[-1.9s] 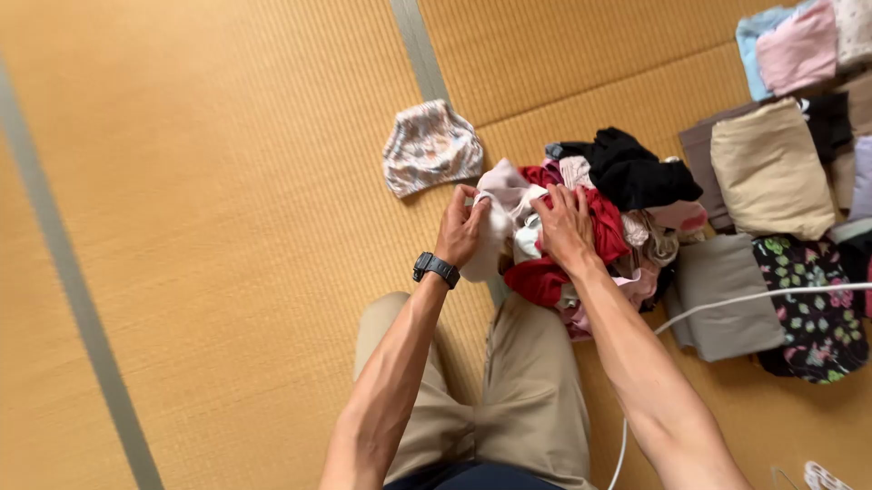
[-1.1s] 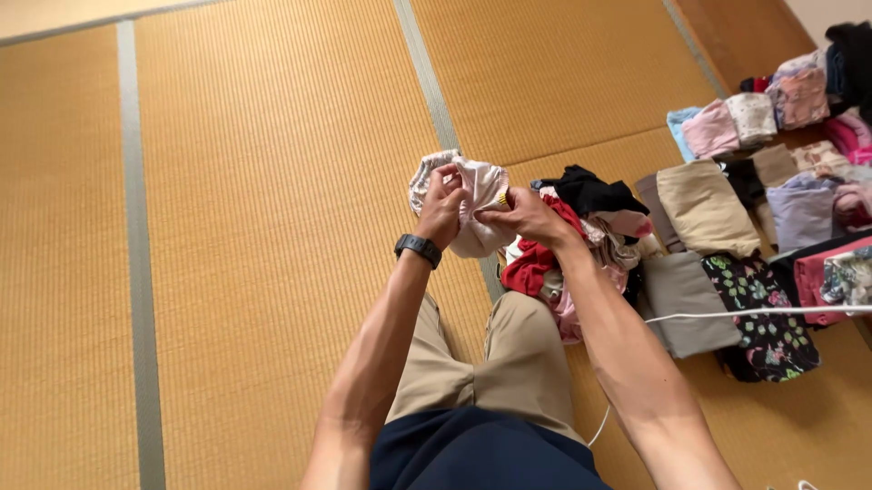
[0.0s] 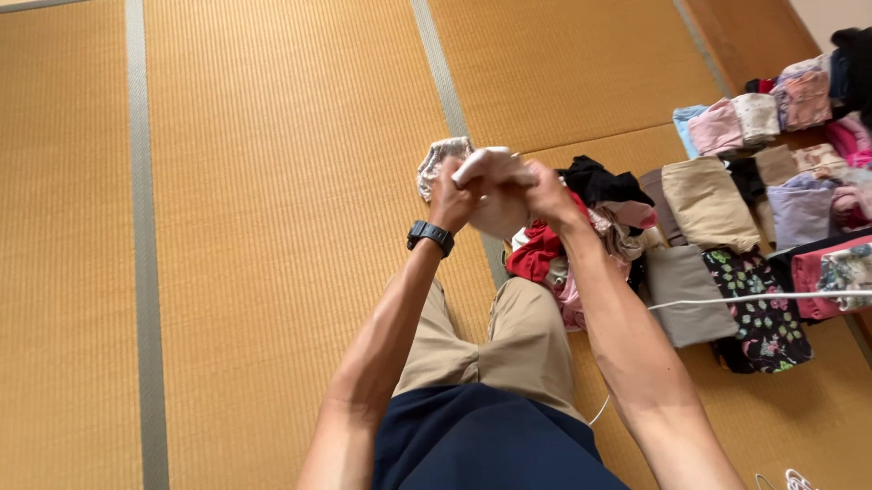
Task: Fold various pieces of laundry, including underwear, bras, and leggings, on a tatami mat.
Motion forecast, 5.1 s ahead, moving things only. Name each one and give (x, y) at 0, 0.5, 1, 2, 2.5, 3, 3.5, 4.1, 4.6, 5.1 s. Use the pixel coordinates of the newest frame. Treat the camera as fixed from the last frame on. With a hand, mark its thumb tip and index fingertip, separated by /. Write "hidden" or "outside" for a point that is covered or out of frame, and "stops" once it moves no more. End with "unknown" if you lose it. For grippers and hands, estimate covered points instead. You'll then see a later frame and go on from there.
pale pink patterned underwear: (496, 188) (505, 198) (480, 214) (477, 231) (487, 214) (464, 184) (464, 218) (442, 177) (438, 168) (444, 175)
left hand: (483, 182)/(468, 171) (497, 187)/(494, 196) (462, 192)/(452, 197) (449, 190)/(448, 197) (439, 192)/(435, 203) (442, 188)/(449, 177) (449, 219)/(439, 196) (426, 179)/(421, 176) (413, 194)/(407, 194) (414, 203)/(405, 195)
right hand: (500, 193)/(498, 182) (506, 184)/(506, 181) (512, 191)/(515, 172) (506, 245)/(498, 215) (495, 196)/(492, 205) (497, 218)/(528, 188) (486, 209)/(475, 191) (462, 176)/(465, 170) (468, 181)/(470, 165) (489, 209)/(495, 186)

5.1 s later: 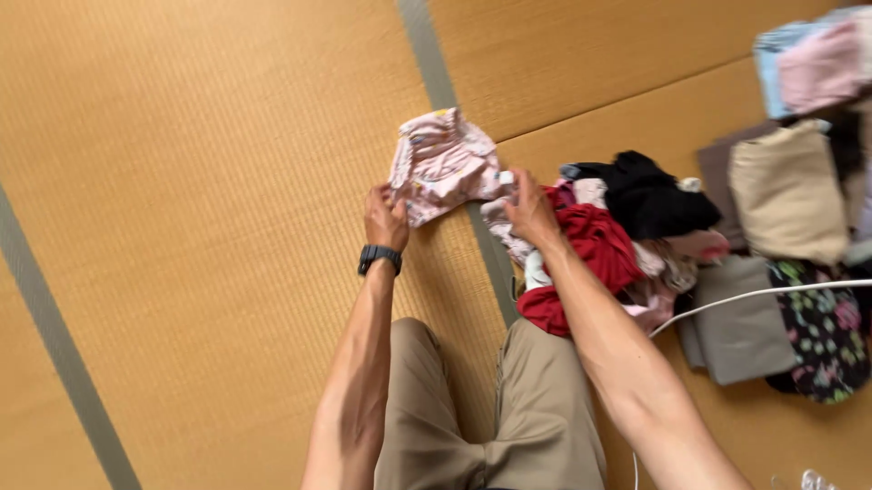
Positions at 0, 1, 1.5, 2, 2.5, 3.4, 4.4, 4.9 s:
pink lace bra with brown straps: hidden (694, 255) (694, 255) (694, 255) (694, 255) (660, 249) (721, 340) (655, 289)
red garment: (599, 242) (623, 236) (596, 222) (619, 222) (617, 228) (643, 247) outside outside
bright pink garment: (649, 306) (643, 325) (621, 315) (663, 320) (662, 379) stops
left hand: (401, 197)/(387, 183) (603, 289)/(604, 222) (554, 237)/(554, 202) (592, 256)/(552, 201) (555, 258)/(548, 236) (575, 235)/(543, 200) (631, 281)/(643, 253) (640, 307)/(656, 266)
right hand: (506, 197)/(516, 165) (625, 284)/(668, 259) (622, 284)/(628, 274) (664, 274)/(672, 273) (625, 277)/(649, 258) (672, 262)/(668, 262) outside (805, 377)/(692, 396)

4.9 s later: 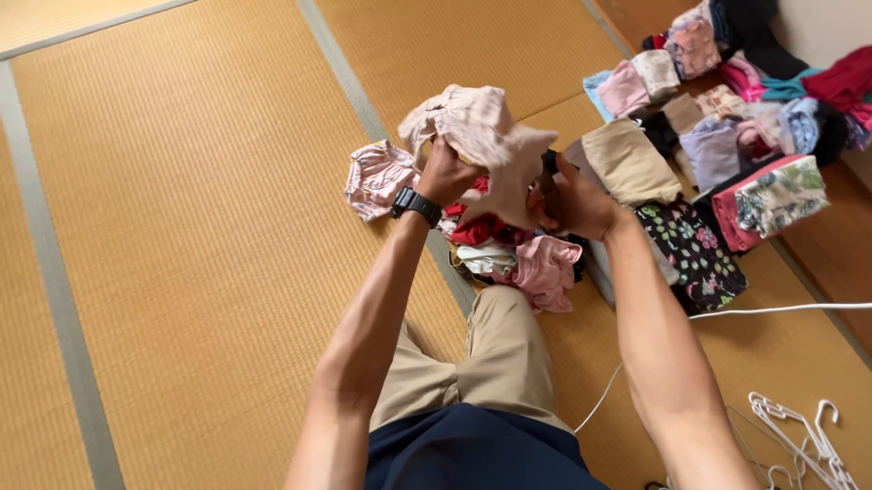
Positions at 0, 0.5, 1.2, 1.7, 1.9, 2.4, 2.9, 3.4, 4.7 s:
pink lace bra with brown straps: (481, 139) (453, 180) (393, 186) (382, 188) (384, 190) (386, 204) (378, 173) (366, 182) (300, 166)
left hand: (481, 155)/(484, 134) (464, 223)/(456, 201) (447, 239)/(404, 246) (394, 217)/(379, 234) (386, 206)/(372, 221) (370, 189)/(380, 195) (346, 155)/(348, 143) (338, 145)/(350, 139) (260, 170)/(254, 167)
right hand: (559, 150)/(532, 204) (494, 160)/(480, 169) (426, 174)/(415, 169) (407, 151)/(392, 157) (400, 160)/(393, 170) (394, 160)/(401, 175) (378, 152)/(376, 144) (389, 158)/(380, 159) (350, 159)/(346, 156)

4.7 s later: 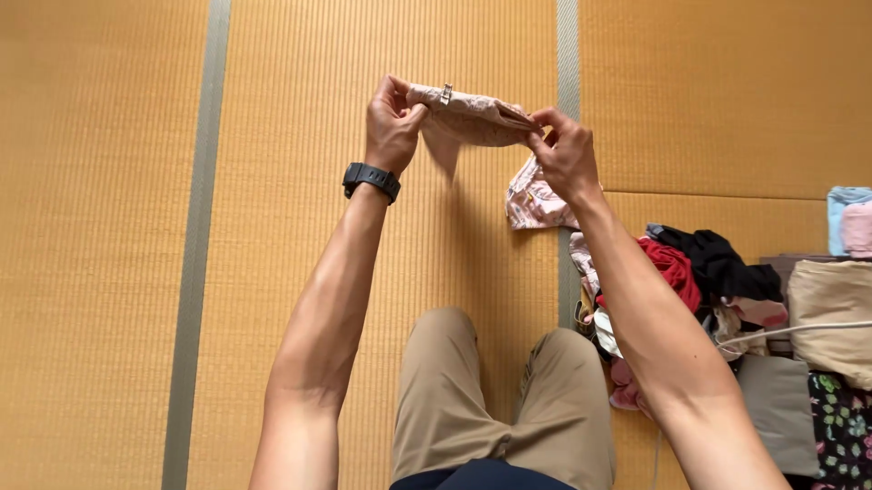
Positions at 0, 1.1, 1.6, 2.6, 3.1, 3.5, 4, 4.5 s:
pink lace bra with brown straps: (470, 118) (454, 159) (449, 146) (446, 156) (451, 138) (454, 122) (484, 134) (478, 140)
left hand: (424, 102)/(419, 96) (450, 165)/(423, 157) (436, 158)/(433, 170) (435, 214)/(421, 215) (433, 172)/(437, 189) (461, 184)/(458, 181) (474, 205)/(472, 194) (544, 247)/(542, 232)
right hand: (528, 136)/(525, 129) (477, 200)/(488, 185) (505, 178)/(511, 172) (447, 216)/(452, 197) (464, 193)/(460, 177) (479, 177)/(498, 166) (502, 200)/(506, 191) (602, 232)/(608, 226)

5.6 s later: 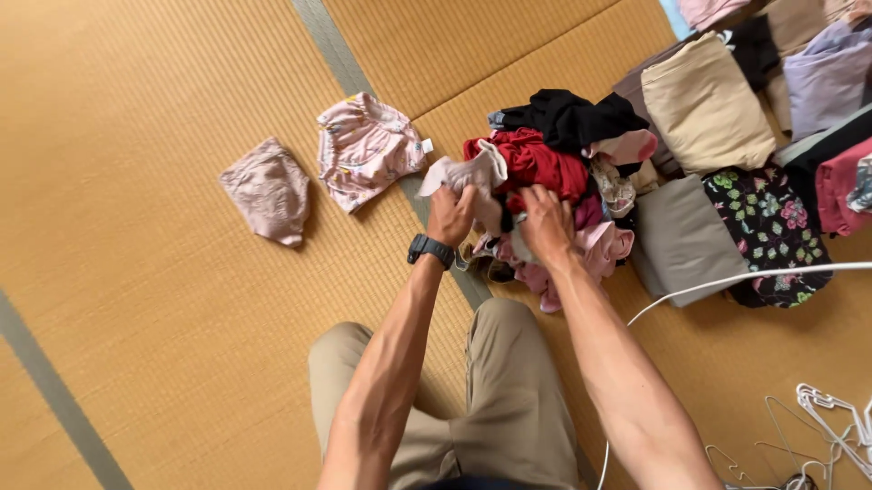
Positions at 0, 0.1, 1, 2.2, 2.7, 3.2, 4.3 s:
pink lace bra with red straps: (467, 177) (474, 185) (414, 221) (349, 248) (357, 243) (278, 293) (207, 235)
left hand: (471, 186)/(462, 206) (472, 175)/(471, 196) (459, 223)/(452, 185) (298, 176)/(314, 140) (289, 199)/(316, 173) (140, 199)/(202, 189) (231, 286)/(234, 283)
right hand: (536, 212)/(525, 189) (545, 210)/(526, 189) (483, 151)/(456, 112) (400, 253)/(384, 220) (366, 237)/(354, 205) (297, 278)/(315, 245) (274, 237)/(249, 247)

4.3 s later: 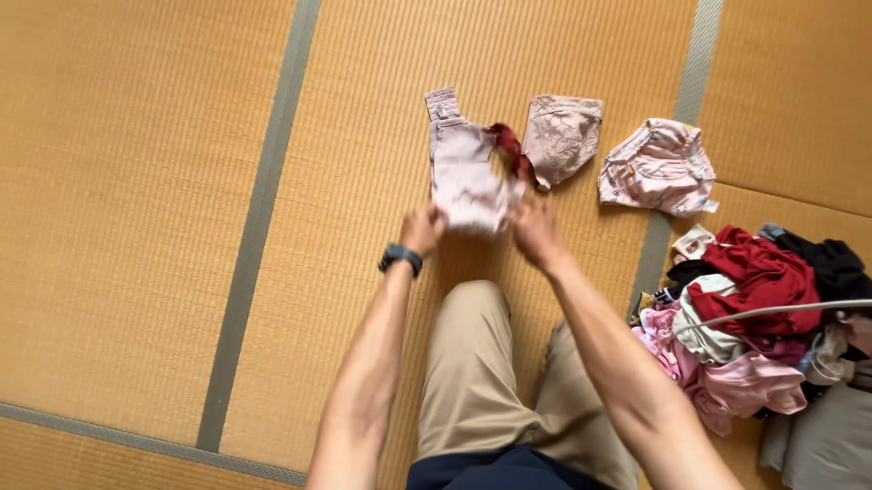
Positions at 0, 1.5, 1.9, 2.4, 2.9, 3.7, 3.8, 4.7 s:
pink lace bra with red straps: (473, 174) (453, 190) (441, 190) (480, 169) (529, 144) (542, 133) (558, 137) (585, 143)
black leggings: (822, 268) (822, 268) (822, 268) (822, 268) (822, 268) (822, 268) (822, 268) (776, 258)
left hand: (443, 218)/(444, 217) (449, 213)/(440, 218) (431, 209)/(395, 194) (460, 167)/(469, 180) (513, 137)/(502, 134) (541, 180)/(538, 147) (559, 195)/(557, 162) (731, 290)/(734, 257)
right hand: (518, 216)/(494, 208) (503, 182)/(506, 176) (453, 213)/(445, 191) (476, 196)/(480, 172) (553, 141)/(554, 136) (556, 181)/(577, 153) (576, 192)/(600, 165) (797, 303)/(847, 296)

